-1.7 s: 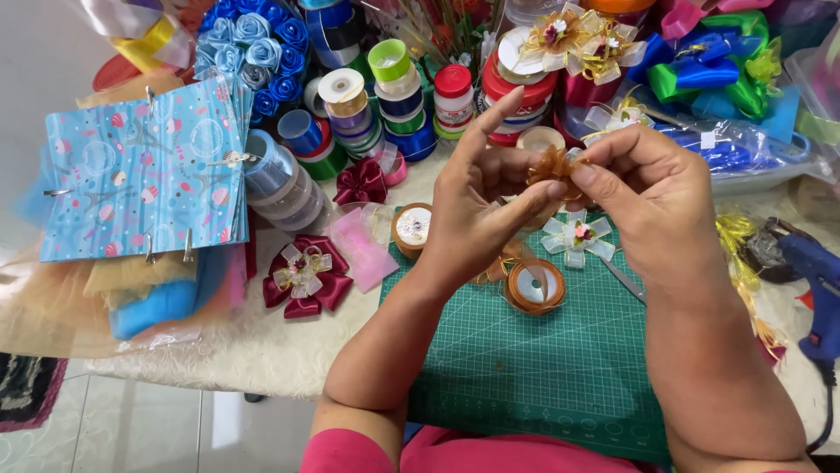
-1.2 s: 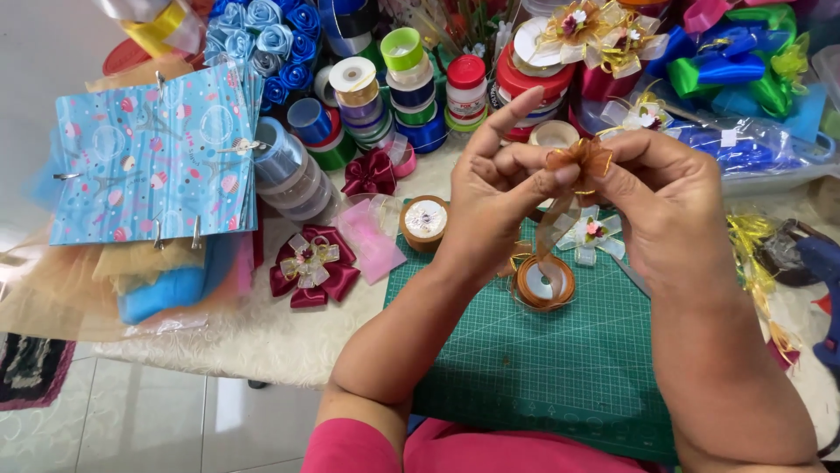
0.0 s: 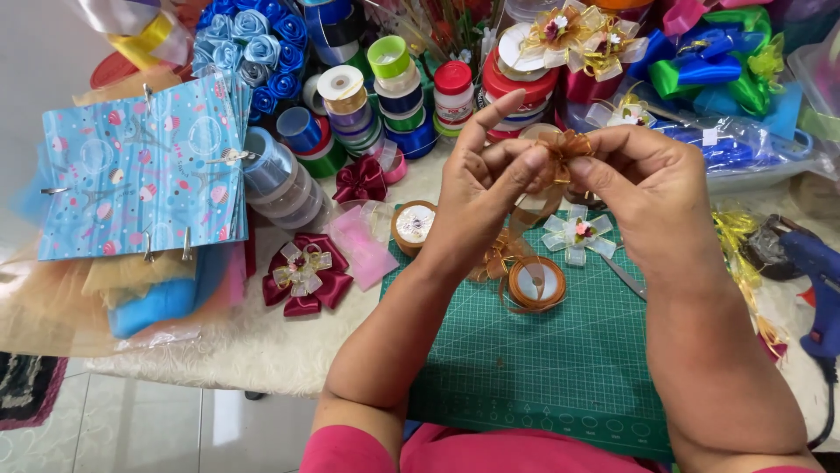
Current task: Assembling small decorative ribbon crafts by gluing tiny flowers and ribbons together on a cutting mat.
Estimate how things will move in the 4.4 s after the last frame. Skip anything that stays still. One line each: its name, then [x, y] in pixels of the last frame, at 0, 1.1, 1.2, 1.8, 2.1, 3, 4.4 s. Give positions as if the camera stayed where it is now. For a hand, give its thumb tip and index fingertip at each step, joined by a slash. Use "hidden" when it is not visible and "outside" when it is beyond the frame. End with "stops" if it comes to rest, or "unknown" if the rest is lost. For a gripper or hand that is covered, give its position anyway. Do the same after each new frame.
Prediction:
small orange organza ribbon bow: [558, 155] [541, 171] [539, 166] [555, 169] [550, 178] [529, 161] [552, 160]
black-handled scissors: [633, 284] [633, 284] [633, 284] [633, 284] [633, 284] hidden [693, 311]
left hand: [538, 156]/[522, 96] [540, 166]/[532, 158] [535, 155]/[527, 153] [543, 156]/[525, 163] [554, 184]/[538, 177] [523, 177]/[503, 103] [551, 176]/[519, 107]
right hand: [571, 164]/[573, 148] [559, 181]/[559, 160] [549, 180]/[555, 154] [544, 175]/[547, 178] [552, 176]/[552, 179] [549, 162]/[545, 164] [695, 371]/[663, 360]

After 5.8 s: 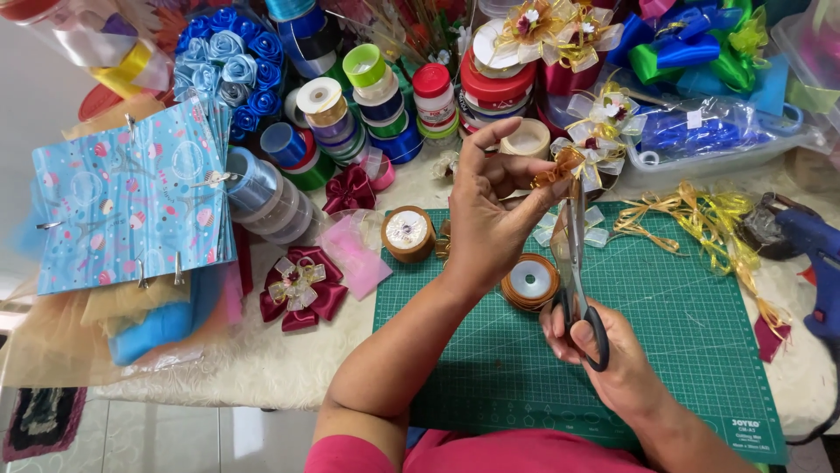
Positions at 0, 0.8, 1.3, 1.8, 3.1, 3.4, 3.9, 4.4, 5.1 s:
small orange organza ribbon bow: [559, 167] [563, 169] [563, 168] [565, 168] [533, 169] [552, 179] [530, 210] [541, 174] [541, 174]
left hand: [565, 186]/[520, 128] [565, 188]/[525, 125] [567, 188]/[525, 126] [570, 189]/[529, 127] [534, 185]/[472, 115] [540, 193]/[502, 116] [540, 221]/[512, 124] [537, 190]/[478, 109] [523, 180]/[464, 102]
right hand: [577, 323]/[555, 333] [585, 322]/[565, 338] [576, 323]/[569, 347] [579, 323]/[574, 346] [550, 179]/[557, 174] [563, 187]/[567, 182] [548, 222]/[526, 188] [562, 184]/[569, 183] [546, 193]/[541, 186]

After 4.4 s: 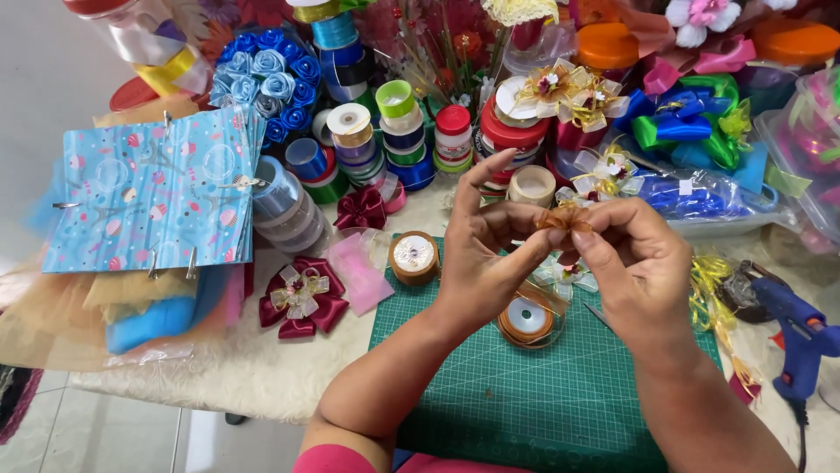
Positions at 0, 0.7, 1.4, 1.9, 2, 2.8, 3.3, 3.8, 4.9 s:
small orange organza ribbon bow: [563, 221] [563, 221] [568, 219] [558, 229] [556, 229] [549, 218] [546, 216] [528, 217] [529, 203]
left hand: [560, 234]/[513, 158] [549, 224]/[500, 149] [564, 241]/[517, 151] [547, 236]/[521, 148] [547, 237]/[514, 146] [546, 233]/[515, 151] [548, 233]/[512, 147] [540, 235]/[495, 151] [534, 214]/[493, 153]
right hand: [580, 231]/[585, 231] [564, 237]/[560, 231] [569, 230]/[580, 223] [560, 235]/[564, 222] [560, 236]/[561, 226] [562, 223]/[567, 211] [557, 221]/[565, 213] [536, 220]/[539, 215] [539, 213]/[543, 208]

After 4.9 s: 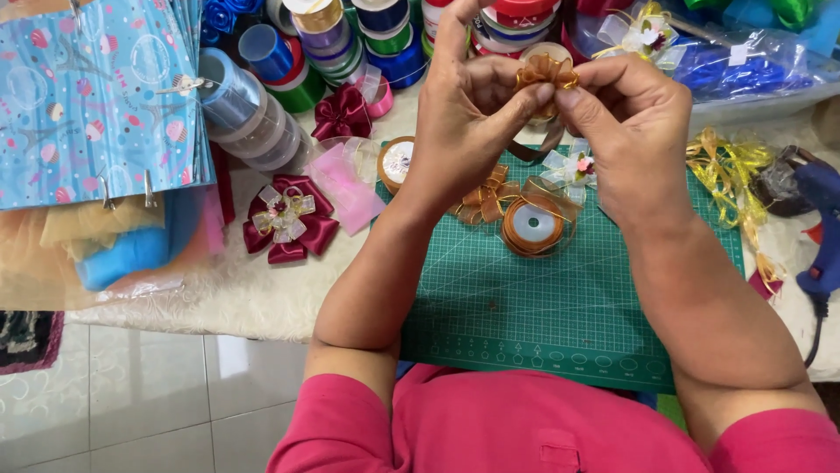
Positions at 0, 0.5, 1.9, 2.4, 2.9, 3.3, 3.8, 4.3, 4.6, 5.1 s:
small orange organza ribbon bow: [546, 74] [485, 62] [472, 128] [472, 130] [472, 133] [521, 54] [553, 63] [560, 68] [559, 83] [566, 84]
left hand: [553, 88]/outside [492, 76]/outside [458, 138]/[462, 142] [467, 152]/[484, 143] [471, 152]/[472, 145] [508, 65]/[498, 66] [562, 97]/[550, 63] [563, 78]/[562, 68] [561, 78]/[566, 76] [563, 91]/[558, 93]
right hand: [558, 88]/[563, 81] [496, 172]/[488, 161] [494, 147]/[493, 124] [508, 163]/[507, 150] [504, 157]/[505, 145] [538, 98]/[535, 70] [555, 73]/[567, 74] [575, 70]/[579, 72] [578, 89]/[577, 83] [582, 85]/[587, 87]

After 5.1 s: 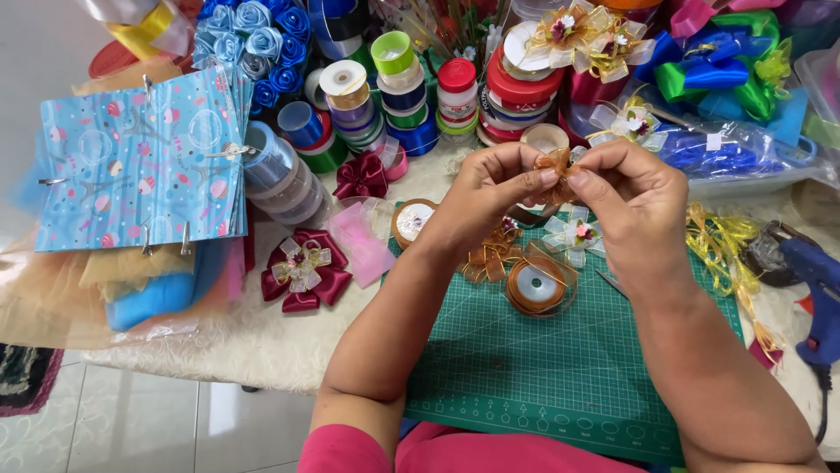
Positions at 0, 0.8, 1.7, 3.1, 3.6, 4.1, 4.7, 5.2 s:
small orange organza ribbon bow: [556, 171] [557, 160] [570, 163] [571, 164] [566, 176] [572, 174] [573, 173] [547, 208]
left hand: [554, 177]/[550, 177] [559, 156]/[550, 165] [564, 167]/[555, 179] [557, 168]/[556, 167] [559, 173]/[558, 172] [563, 172]/[568, 170] [560, 172]/[556, 175] [534, 198]/[530, 205]
right hand: [570, 171]/[575, 173] [555, 176]/[568, 173] [577, 174]/[578, 183] [573, 171]/[570, 168] [570, 169]/[572, 160] [577, 175]/[581, 180] [579, 167]/[581, 153] [549, 198]/[549, 186]

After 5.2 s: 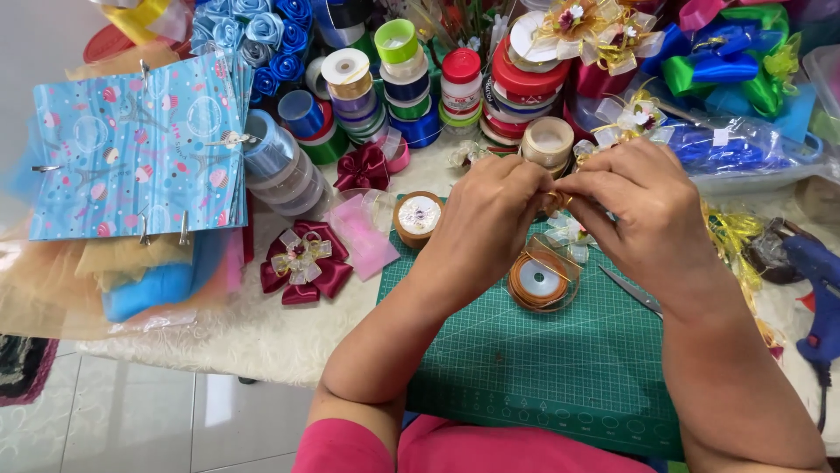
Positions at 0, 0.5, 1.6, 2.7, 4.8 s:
small orange organza ribbon bow: [555, 201] [578, 170] [564, 159] [568, 159] [494, 163]
left hand: [542, 191]/[538, 199] [568, 162]/[572, 165] [568, 174]/[563, 165] [578, 181]/[573, 164] [490, 158]/[487, 161]
right hand: [557, 191]/[557, 179] [589, 156]/[585, 159] [567, 157]/[569, 160] [571, 157]/[568, 165] [812, 216]/[804, 208]

